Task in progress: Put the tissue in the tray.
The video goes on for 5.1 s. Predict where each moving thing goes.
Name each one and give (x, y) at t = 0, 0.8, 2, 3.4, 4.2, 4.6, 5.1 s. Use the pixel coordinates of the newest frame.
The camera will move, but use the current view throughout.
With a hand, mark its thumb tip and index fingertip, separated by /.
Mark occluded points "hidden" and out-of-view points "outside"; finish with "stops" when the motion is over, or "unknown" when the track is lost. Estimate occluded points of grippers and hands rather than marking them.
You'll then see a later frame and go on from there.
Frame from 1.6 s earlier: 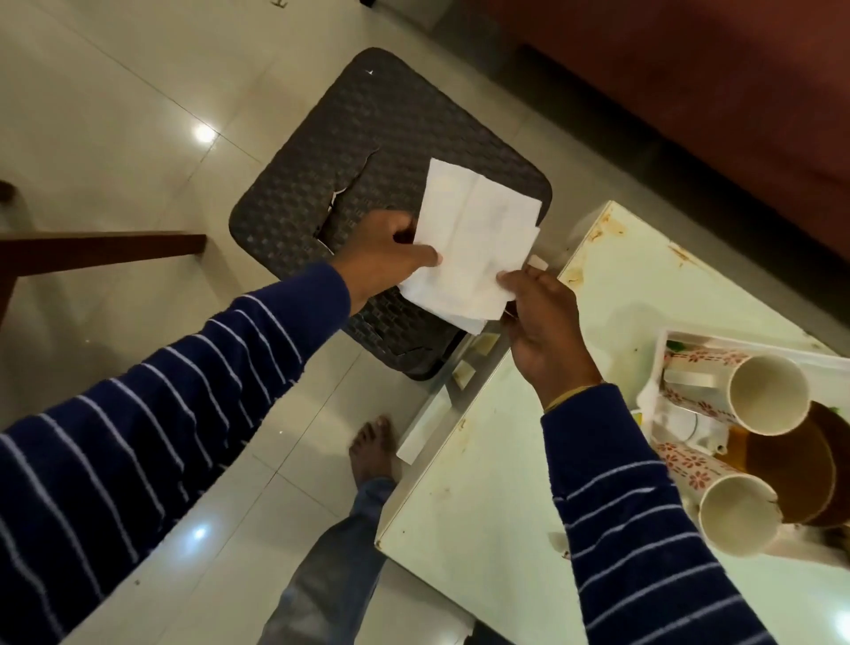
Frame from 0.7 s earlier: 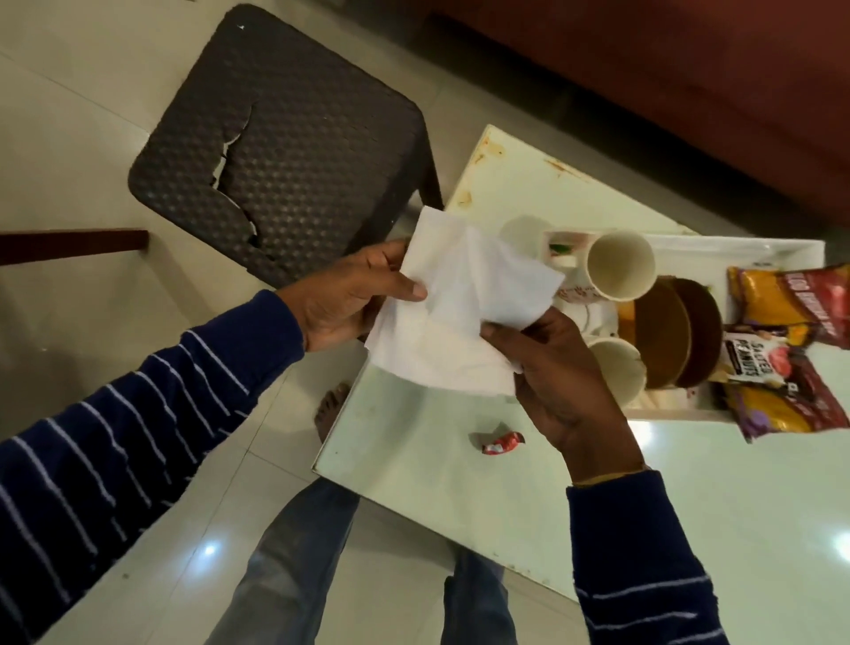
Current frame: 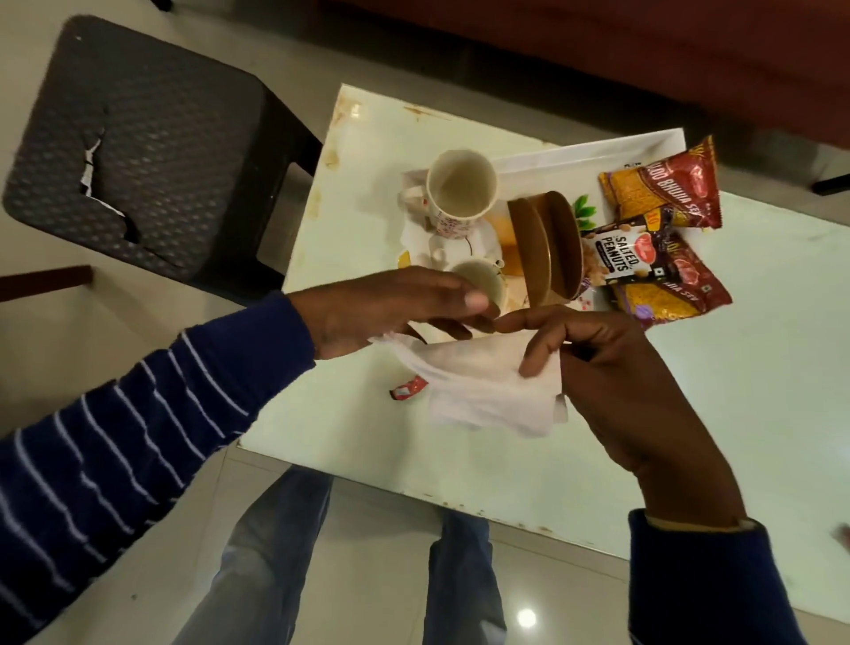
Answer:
white paper tissues: (489, 379) (576, 346) (556, 226) (708, 362) stops
white serving tray with mugs and snacks: (551, 239) (551, 239) (551, 239) (623, 333) (666, 351) (666, 351) (672, 347)
left hand: (478, 300)/(494, 321) (550, 303)/(536, 295) (430, 207)/(426, 218) (484, 300)/(491, 311) (526, 308)/(538, 308) (531, 312)/(534, 319) (538, 312)/(538, 307)
right hand: (533, 359)/(528, 379) (562, 411)/(639, 313) (566, 246)/(564, 241) (768, 392)/(772, 380) (805, 417)/(811, 408) (809, 414)/(803, 398) (811, 418)/(813, 404)

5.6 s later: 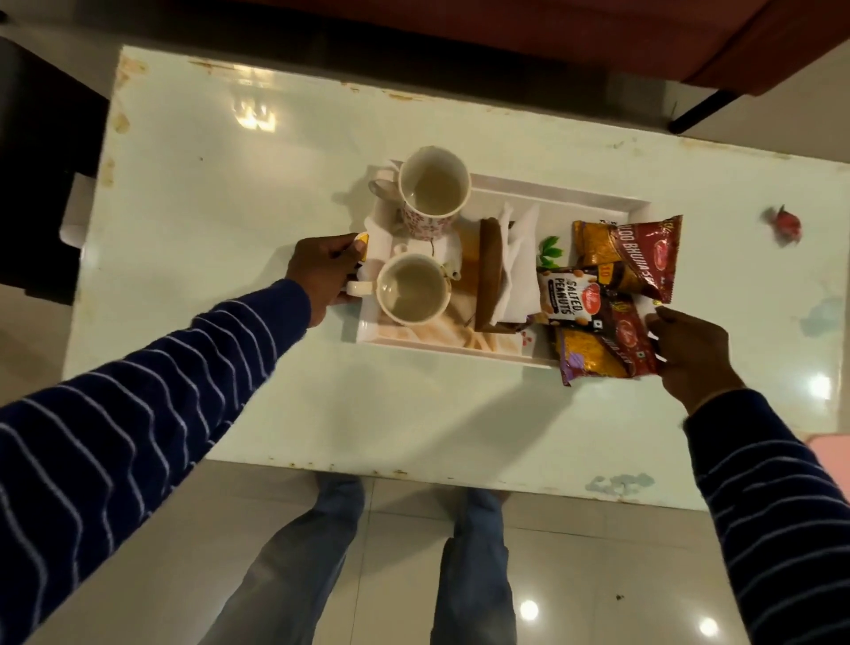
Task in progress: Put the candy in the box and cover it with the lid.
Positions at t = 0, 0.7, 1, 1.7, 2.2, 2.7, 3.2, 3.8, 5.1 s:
clear plastic box: hidden (833, 487) (828, 478) (694, 500) (679, 492) (674, 484) (632, 452) (609, 432) (234, 474)
pink plastic lid: (831, 459) (831, 459) (835, 473) (695, 494) (745, 492) (772, 446) stops
red wrapped candy: (710, 433) (710, 433) (710, 433) (710, 433) (710, 433) (710, 433) (693, 430) (627, 430) (249, 456)
left hand: (362, 242)/(367, 237) (488, 426)/(490, 428) (659, 489)/(649, 470) (705, 542)/(682, 429) (694, 556)/(663, 434) (688, 538)/(659, 418) (643, 504)/(608, 395) (626, 484)/(589, 383) (254, 522)/(209, 426)
right hand: (642, 320)/(643, 309) (782, 498)/outside (790, 493)/(846, 465) (678, 533)/(699, 484) (797, 511)/(739, 519) (815, 469)/(796, 459) (701, 444)/(702, 418) (631, 439)/(638, 414) (247, 355)/(225, 349)

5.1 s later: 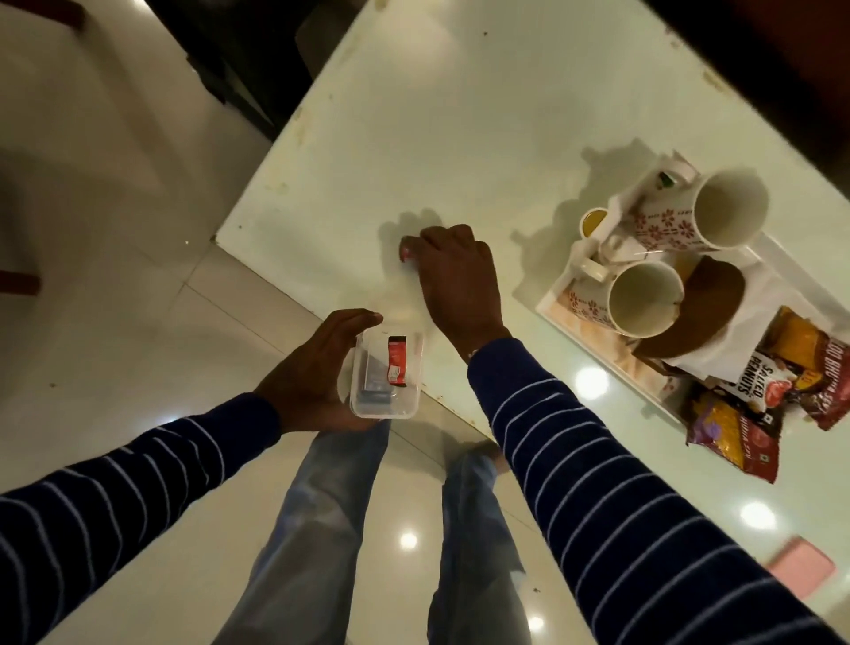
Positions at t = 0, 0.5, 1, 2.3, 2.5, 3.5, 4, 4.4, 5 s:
clear plastic box: (388, 372) (438, 380) (626, 539) (844, 530) (841, 533) (848, 593) outside outside (836, 506)
pink plastic lid: (801, 569) (801, 569) (801, 569) (801, 569) (801, 569) (839, 593) outside outside (825, 496)
red wrapped candy: (397, 360) (564, 474) (746, 597) outside outside hidden hidden hidden hidden
red wrapped candy: (408, 250) (472, 365) (633, 536) outside outside hidden hidden hidden hidden
red wrapped candy: outside outside outside outside (816, 521) hidden hidden hidden hidden
left hand: (387, 421)/(381, 317) (445, 432)/(438, 323) (617, 600)/(647, 483) (827, 569)/outside (824, 574)/(846, 489) outside outside outside outside/(832, 527)
right hand: (430, 266)/(412, 248) (452, 365)/(465, 335) outside outside outside outside outside outside outside

